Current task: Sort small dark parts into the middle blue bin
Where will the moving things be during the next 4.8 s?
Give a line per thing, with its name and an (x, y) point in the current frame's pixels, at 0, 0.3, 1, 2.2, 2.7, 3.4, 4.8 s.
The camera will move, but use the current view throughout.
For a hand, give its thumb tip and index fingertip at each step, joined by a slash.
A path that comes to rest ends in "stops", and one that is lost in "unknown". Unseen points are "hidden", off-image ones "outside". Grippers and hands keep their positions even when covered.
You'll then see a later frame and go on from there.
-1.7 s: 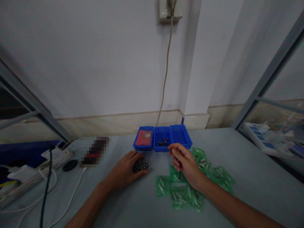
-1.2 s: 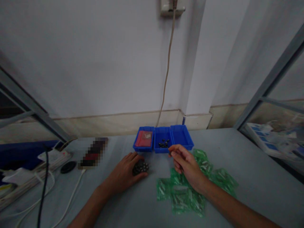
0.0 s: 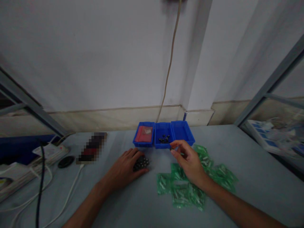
small dark metal part: (175, 149) (175, 149) (171, 152) (176, 149) (171, 154) hidden hidden
right hand: (172, 150)/(171, 147) (175, 146)/(172, 147) (169, 155)/(167, 152) (176, 144)/(177, 151) (171, 155)/(172, 157) (173, 152)/(166, 142) (162, 160)/(164, 162)

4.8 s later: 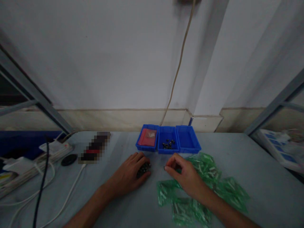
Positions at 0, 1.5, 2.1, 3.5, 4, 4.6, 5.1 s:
small dark metal part: (165, 168) (176, 160) (177, 158) (177, 157) (177, 158) (178, 160) (179, 158)
right hand: (165, 167)/(168, 169) (177, 156)/(175, 158) (179, 155)/(176, 156) (179, 155)/(176, 154) (178, 156)/(175, 155) (178, 156)/(175, 158) (177, 157)/(176, 154)

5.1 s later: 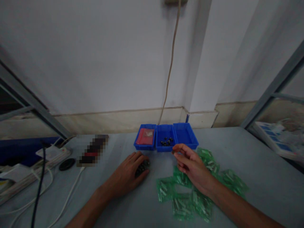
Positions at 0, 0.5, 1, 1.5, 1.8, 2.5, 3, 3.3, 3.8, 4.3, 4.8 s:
small dark metal part: (177, 153) (176, 155) (173, 157) (182, 152) (183, 151) (173, 158) hidden hidden hidden hidden hidden
left hand: (147, 170)/(150, 163) (148, 171)/(150, 163) (148, 170)/(150, 163) (148, 170)/(150, 163) (148, 170)/(150, 163) (148, 170)/(150, 161) (148, 171)/(148, 165) (148, 171)/(148, 165) (148, 170)/(147, 165) (148, 171)/(146, 170) (148, 171)/(148, 169)
right hand: (174, 153)/(174, 150) (175, 153)/(173, 154) (172, 159)/(172, 157) (176, 150)/(175, 152) (177, 149)/(175, 151) (172, 160)/(170, 158) (175, 150)/(169, 145) (164, 167)/(156, 158) (157, 177)/(153, 167) (162, 169)/(162, 168) (164, 167)/(163, 167)

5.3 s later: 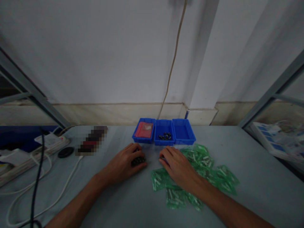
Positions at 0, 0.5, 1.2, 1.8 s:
small dark metal part: (162, 157) (164, 157) (167, 156) (169, 155)
left hand: (145, 164)/(145, 161) (146, 163)/(145, 155) (138, 165)/(141, 158) (136, 164)/(139, 159)
right hand: (161, 160)/(160, 160) (163, 159)/(162, 159) (165, 156)/(164, 157) (167, 155)/(166, 156)

